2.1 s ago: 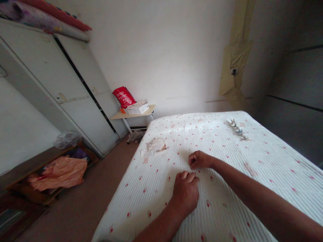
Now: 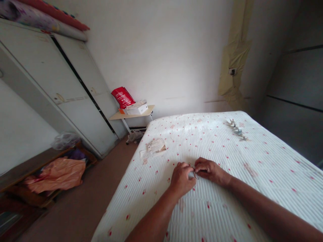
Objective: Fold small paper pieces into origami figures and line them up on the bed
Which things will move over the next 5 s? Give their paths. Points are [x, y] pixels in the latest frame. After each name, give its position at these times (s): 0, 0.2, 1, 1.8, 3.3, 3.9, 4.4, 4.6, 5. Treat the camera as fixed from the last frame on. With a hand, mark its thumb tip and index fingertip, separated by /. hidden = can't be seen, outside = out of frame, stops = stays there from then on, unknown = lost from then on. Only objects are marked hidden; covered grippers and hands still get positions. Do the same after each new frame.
left hand: [193, 179]/[195, 173] [193, 179]/[195, 172] [192, 172]/[194, 173] [189, 171]/[192, 172] [191, 175]/[193, 177] [191, 178]/[195, 175] stops
right hand: [197, 173]/[196, 176] [197, 172]/[196, 176] [197, 167]/[197, 171] [196, 175]/[198, 174] [196, 168]/[196, 172] [197, 168]/[196, 170] stops

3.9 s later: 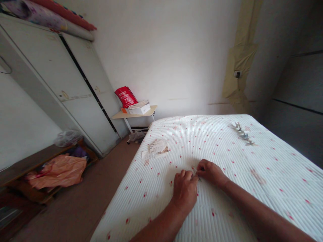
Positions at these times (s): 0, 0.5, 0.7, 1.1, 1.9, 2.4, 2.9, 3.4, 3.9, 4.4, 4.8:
small folded paper piece: [196, 174] [197, 173] [196, 173] [197, 173] [198, 173] [197, 173] [198, 173] [198, 173] [196, 170] [196, 166] [197, 168]
left hand: [195, 182]/[199, 179] [195, 184]/[197, 181] [196, 184]/[197, 182] [195, 183]/[198, 179] [194, 181]/[197, 179] [194, 181]/[197, 178] [194, 181]/[197, 178] [193, 182]/[197, 179] [195, 169]/[196, 166] [193, 167]/[190, 166] [196, 170]/[193, 169]
right hand: [200, 171]/[199, 173] [200, 170]/[200, 173] [200, 171]/[200, 173] [201, 170]/[201, 172] [202, 170]/[200, 171] [201, 172]/[200, 171] [200, 169]/[200, 171] [201, 170]/[200, 171] [202, 171]/[201, 172] [200, 173]/[199, 166] [201, 170]/[200, 171]

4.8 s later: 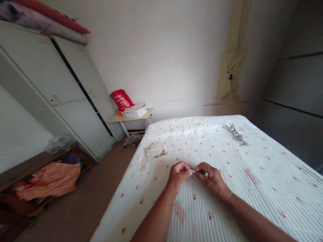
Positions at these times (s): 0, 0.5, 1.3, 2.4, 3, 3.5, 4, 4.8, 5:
small folded paper piece: [194, 171] [194, 172] [192, 169] [193, 172] [191, 176] stops
left hand: [192, 173]/[189, 172] [192, 173]/[189, 172] [193, 171]/[192, 166] [191, 167]/[192, 175] [190, 176]/[190, 180] [185, 180]/[191, 180] [188, 181]/[190, 184] [188, 179]/[188, 180] [187, 179]/[187, 179]
right hand: [197, 172]/[197, 174] [197, 174]/[197, 176] [196, 170]/[195, 173] [198, 175]/[193, 176] [194, 182]/[191, 182] [194, 182]/[192, 186] [195, 178]/[194, 181] [195, 175]/[195, 179] [195, 175]/[195, 179]

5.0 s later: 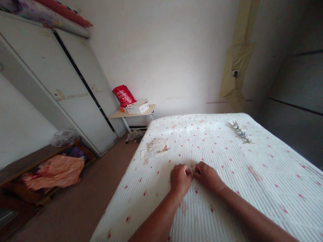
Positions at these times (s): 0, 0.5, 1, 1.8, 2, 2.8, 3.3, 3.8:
left hand: [189, 174]/[189, 174] [190, 178]/[193, 179] [191, 179]/[194, 179] [189, 179]/[194, 176] [191, 176]/[190, 175] stops

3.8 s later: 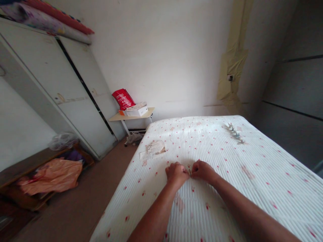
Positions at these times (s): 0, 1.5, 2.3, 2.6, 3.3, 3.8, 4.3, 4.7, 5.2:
left hand: [186, 174]/[186, 175] [186, 178]/[189, 178] [188, 177]/[190, 175] [188, 177]/[190, 177] [188, 176]/[189, 176] [188, 176]/[190, 176] [192, 177]/[191, 176] stops

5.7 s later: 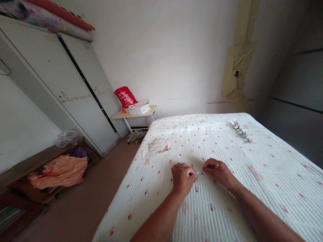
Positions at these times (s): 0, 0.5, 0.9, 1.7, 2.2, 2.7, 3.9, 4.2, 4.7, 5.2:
right hand: [205, 169]/[204, 172] [203, 172]/[201, 175] [202, 171]/[199, 176] [200, 174]/[201, 177] [205, 172]/[203, 175] [201, 172]/[203, 178] [199, 170]/[196, 176] [199, 170]/[198, 176] [203, 171]/[199, 171] [198, 172]/[197, 174]

